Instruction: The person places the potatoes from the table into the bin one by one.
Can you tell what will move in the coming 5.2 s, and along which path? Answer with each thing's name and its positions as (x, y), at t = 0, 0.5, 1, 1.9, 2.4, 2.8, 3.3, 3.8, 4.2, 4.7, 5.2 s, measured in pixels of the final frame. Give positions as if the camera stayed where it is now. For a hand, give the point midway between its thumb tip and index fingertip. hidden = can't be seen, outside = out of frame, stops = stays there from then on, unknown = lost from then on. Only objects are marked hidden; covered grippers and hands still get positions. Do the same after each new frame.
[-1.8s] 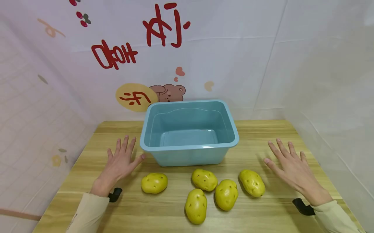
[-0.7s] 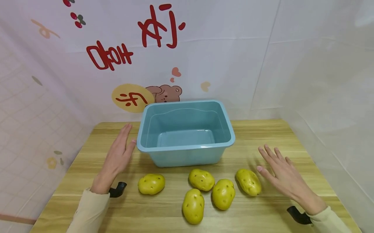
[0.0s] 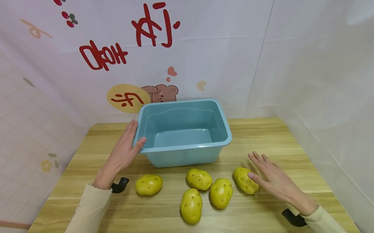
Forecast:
yellow potato: (245, 181) (244, 180) (244, 180) (260, 160) (256, 145) (240, 132) (214, 119) (198, 117) (191, 119) (184, 134) (199, 133)
right hand: (250, 165) (243, 174) (240, 179) (255, 159) (251, 143) (237, 130) (211, 116) (195, 115) (188, 119) (185, 120) (197, 119)

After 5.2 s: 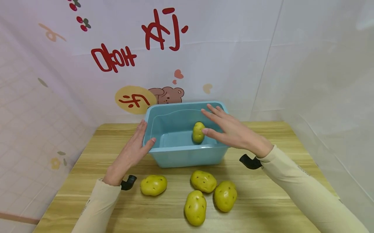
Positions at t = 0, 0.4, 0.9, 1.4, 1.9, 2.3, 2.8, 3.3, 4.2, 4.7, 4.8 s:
yellow potato: (225, 196) (225, 196) (225, 196) (225, 196) (225, 196) (225, 196) (224, 197) (225, 197) (233, 188) (235, 179) (235, 178)
right hand: (203, 121) (214, 133) (221, 156) (226, 175) (221, 194) (220, 203) (221, 205) (223, 202) (230, 194) (231, 182) (231, 181)

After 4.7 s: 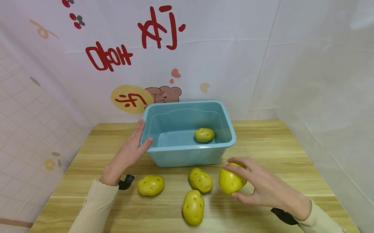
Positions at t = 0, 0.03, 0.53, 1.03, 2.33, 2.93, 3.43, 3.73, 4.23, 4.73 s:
yellow potato: (233, 179) (233, 178) (231, 169) (226, 151) (202, 115) (191, 115) (190, 120) (190, 133) (191, 142) (191, 142)
right hand: (229, 182) (229, 181) (227, 172) (223, 153) (197, 115) (187, 115) (186, 119) (186, 118) (192, 124) (212, 132)

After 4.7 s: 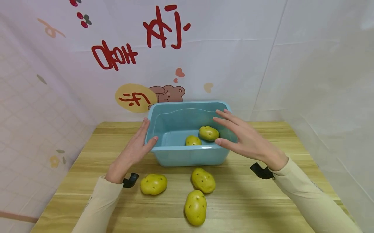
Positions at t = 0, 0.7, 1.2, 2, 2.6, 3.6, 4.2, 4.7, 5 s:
yellow potato: (154, 184) (154, 184) (154, 184) (154, 184) (154, 184) (132, 169) (133, 138) (157, 123) (170, 120)
left hand: (153, 128) (152, 125) (144, 141) (153, 177) (159, 188) (137, 171) (135, 141) (160, 126) (172, 121)
right hand: (215, 131) (233, 131) unknown

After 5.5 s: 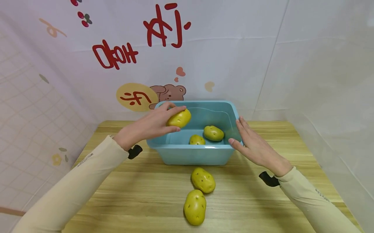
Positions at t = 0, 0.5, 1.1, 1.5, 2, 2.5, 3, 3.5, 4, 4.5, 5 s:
yellow potato: (179, 118) (180, 124) (177, 143) stops
left hand: (183, 119) (183, 125) (183, 123) (183, 125) (188, 143) (203, 173) (209, 199) (209, 220) (204, 226) (200, 222) (202, 218)

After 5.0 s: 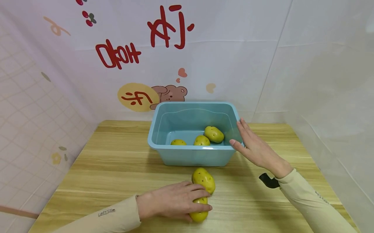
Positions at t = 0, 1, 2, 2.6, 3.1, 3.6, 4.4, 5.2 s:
yellow potato: (198, 205) (197, 177) (188, 134) (185, 119) (185, 118) (184, 120) (196, 136) (196, 136)
left hand: (202, 218) (204, 188) (194, 141) (190, 122) (191, 120) (189, 122) (185, 118) (194, 150)

